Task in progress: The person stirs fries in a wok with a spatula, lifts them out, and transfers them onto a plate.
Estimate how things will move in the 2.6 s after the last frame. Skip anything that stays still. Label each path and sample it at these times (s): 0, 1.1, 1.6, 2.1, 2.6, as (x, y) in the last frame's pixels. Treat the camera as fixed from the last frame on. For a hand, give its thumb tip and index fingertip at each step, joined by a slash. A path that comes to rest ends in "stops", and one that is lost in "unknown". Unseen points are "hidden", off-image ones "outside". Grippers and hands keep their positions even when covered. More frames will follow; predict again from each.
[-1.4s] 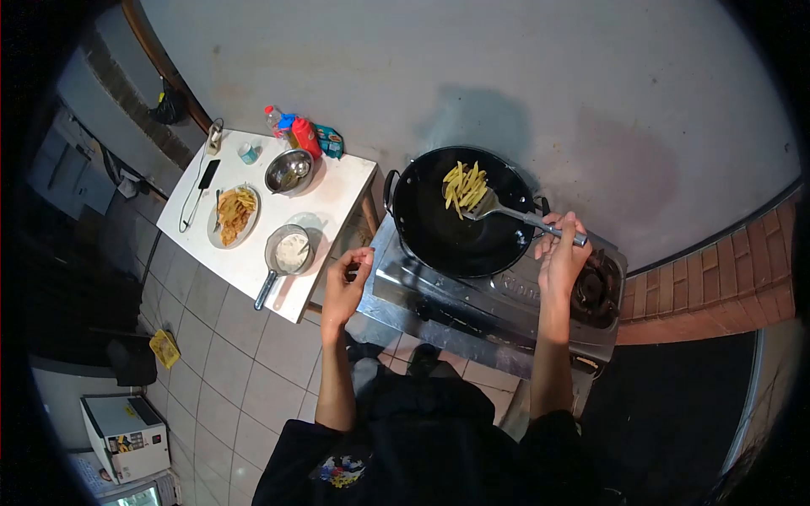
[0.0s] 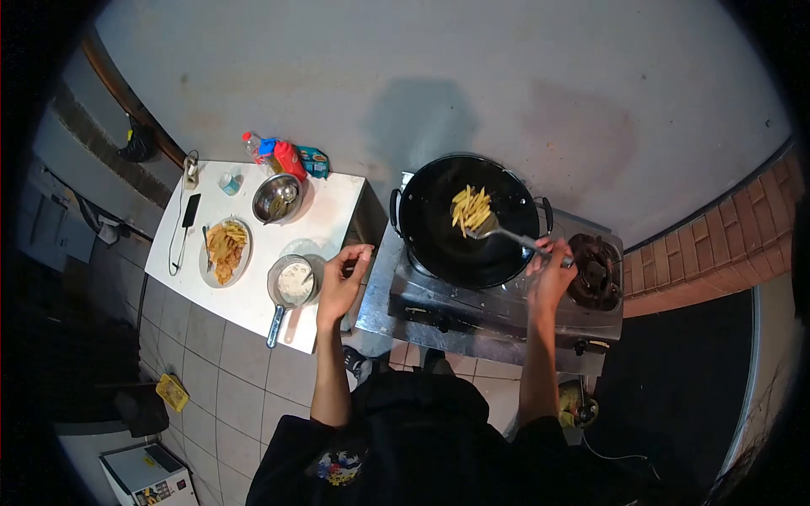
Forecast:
metal spatula: (514, 237) (545, 205) (442, 174) (251, 192) (230, 211)
bunch of yellow fries: (471, 209) (487, 175) (390, 168) (224, 202) (217, 225)
left hand: (370, 254)/(372, 248) (385, 259)/(387, 253) (308, 280)/(312, 276) (233, 320)/(238, 318) (249, 332)/(253, 328)
right hand: (562, 237)/(550, 248) (607, 207)/(594, 221) (504, 151)/(492, 169) (270, 161)/(270, 174) (232, 188)/(237, 196)

